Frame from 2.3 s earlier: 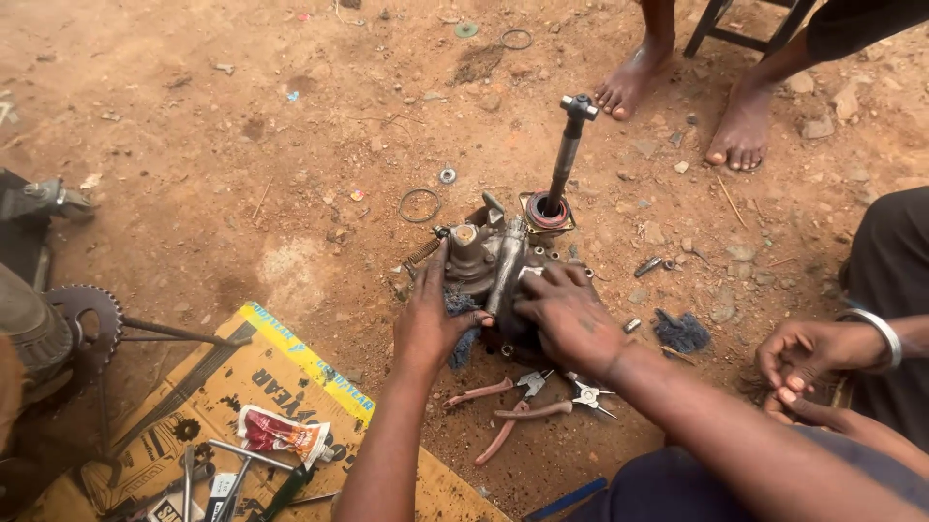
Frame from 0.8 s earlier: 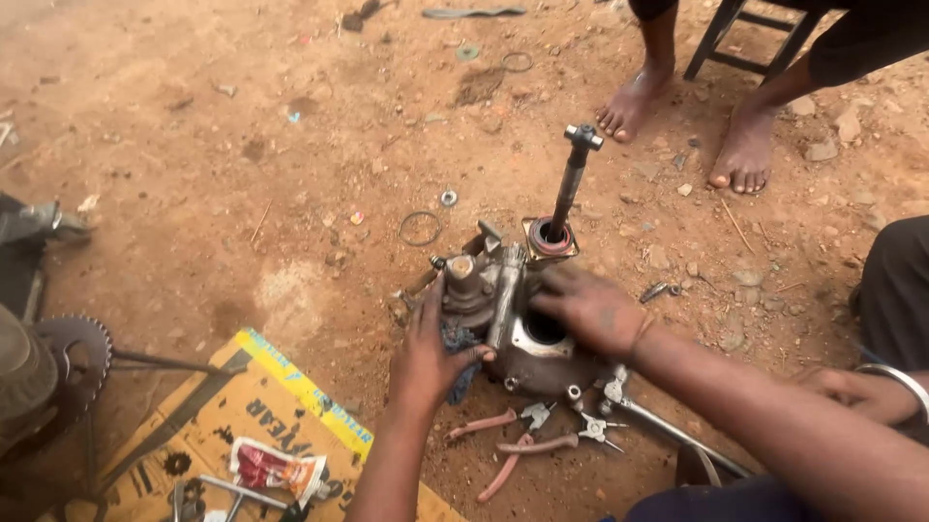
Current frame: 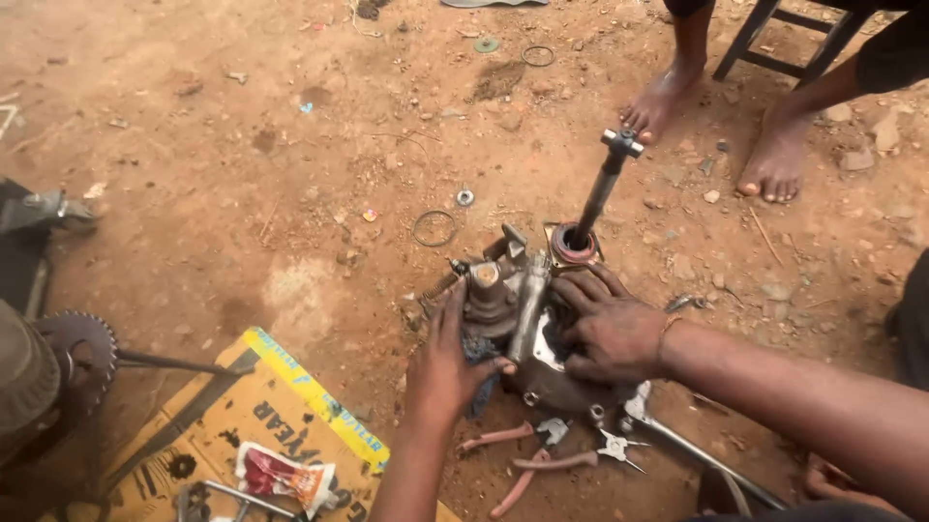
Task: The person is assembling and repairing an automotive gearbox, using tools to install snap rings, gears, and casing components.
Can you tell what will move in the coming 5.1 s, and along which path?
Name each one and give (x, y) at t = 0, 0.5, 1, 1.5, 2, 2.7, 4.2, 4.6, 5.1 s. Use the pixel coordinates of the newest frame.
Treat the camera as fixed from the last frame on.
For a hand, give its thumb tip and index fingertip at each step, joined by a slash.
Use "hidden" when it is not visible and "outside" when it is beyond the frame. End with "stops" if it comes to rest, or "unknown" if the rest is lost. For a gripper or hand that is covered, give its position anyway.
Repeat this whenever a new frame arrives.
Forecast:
metal gearbox casing: (528, 331) (528, 330) (538, 331) (527, 329) (539, 333) (538, 337) (515, 372) (525, 399) (540, 428)
blue cleaning rag: (479, 368) (476, 371) (473, 372) (473, 369) (477, 373) (452, 357) (413, 450) (420, 485) outside
black greasy rag: (559, 325) (557, 335) (644, 305) (564, 339) (654, 317) (671, 324) stops
left hand: (508, 368)/(456, 276) (509, 373)/(454, 283) (504, 375)/(448, 287) (505, 378)/(452, 288) (506, 378)/(453, 289) (456, 303)/(427, 316) (429, 408)/(420, 387) (431, 437)/(414, 458) (430, 474)/(396, 455)
right hand: (575, 363)/(567, 346) (559, 367)/(583, 356) (630, 321)/(629, 310) (569, 339)/(561, 326) (631, 329)/(625, 312) (592, 341)/(622, 333) (561, 390)/(578, 306) (565, 392)/(563, 303) (596, 392)/(604, 341)

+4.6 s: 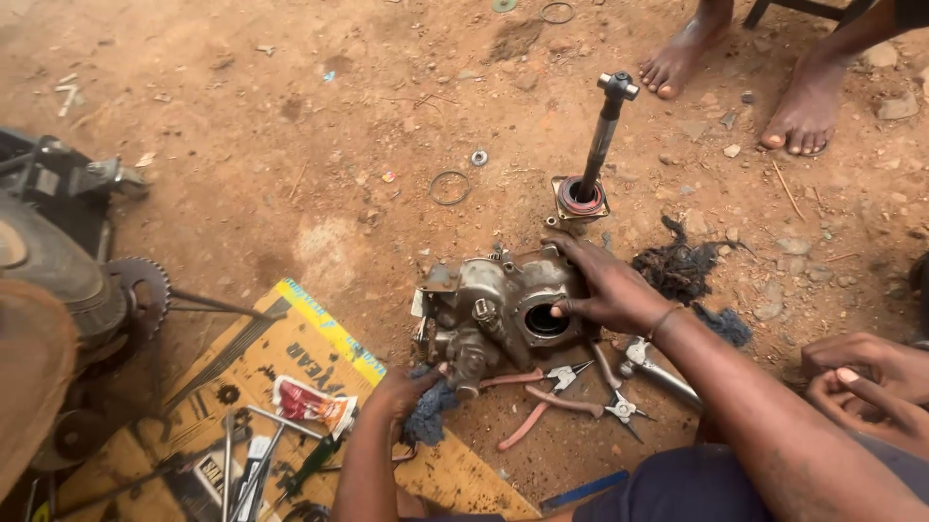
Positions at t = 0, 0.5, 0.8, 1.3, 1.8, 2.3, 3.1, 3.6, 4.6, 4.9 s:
blue cleaning rag: (430, 407) (408, 419) (413, 414) (490, 410) (534, 320) (530, 322) (549, 447) (539, 323) (491, 438) (493, 440)
left hand: (439, 365)/(426, 386) (422, 374)/(396, 363) (423, 373)/(400, 365) (456, 354)/(471, 349) (473, 312)/(429, 268) (487, 319)/(442, 273) (495, 344)/(456, 302) (466, 351)/(427, 307) (503, 438)/(492, 393) (496, 434)/(482, 397)
right hand: (550, 316)/(552, 236) (574, 310)/(583, 266) (550, 367)/(546, 324) (504, 428)/(498, 403) (557, 367)/(543, 324) (532, 338)/(542, 313) (565, 412)/(557, 405) (523, 344)/(534, 309) (555, 423)/(546, 390) (516, 365)/(537, 313)

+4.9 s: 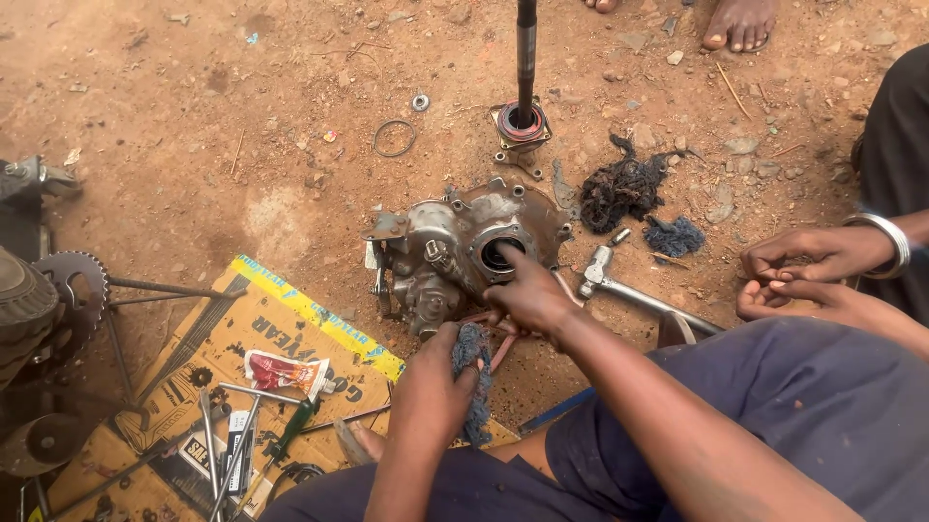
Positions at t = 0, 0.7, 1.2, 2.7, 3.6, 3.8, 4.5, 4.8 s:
blue cleaning rag: (472, 374) (436, 299) (438, 302) (437, 314) (506, 264) (501, 260) (538, 320) (490, 242)
left hand: (473, 367)/(456, 335) (433, 292)/(405, 256) (435, 298)/(411, 264) (441, 306)/(421, 288) (444, 233)/(384, 194) (455, 228)/(411, 202) (422, 231)/(380, 206) (410, 226)/(369, 207)
right hand: (486, 300)/(502, 248) (547, 267)/(508, 243) (520, 308)/(506, 249) (530, 342)/(508, 284) (523, 287)/(517, 256) (516, 279)/(518, 267) (545, 320)/(547, 298) (495, 252)/(498, 213)

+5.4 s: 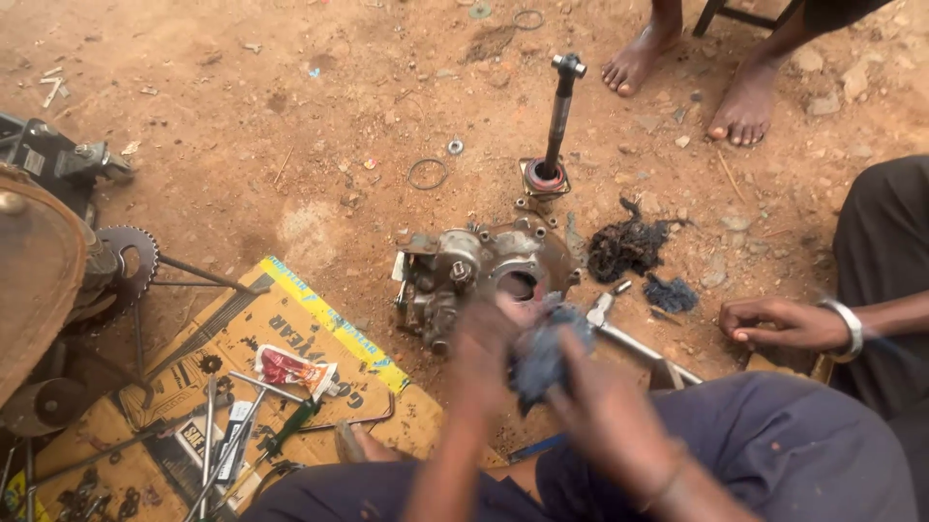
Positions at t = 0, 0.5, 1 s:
blue cleaning rag: (546, 352) (594, 358) (689, 184)
left hand: (492, 303)/(493, 286) (562, 312)/(574, 290) (597, 86)/(585, 6)
right hand: (555, 391)/(559, 327) (584, 340)/(581, 289) (706, 142)/(705, 136)

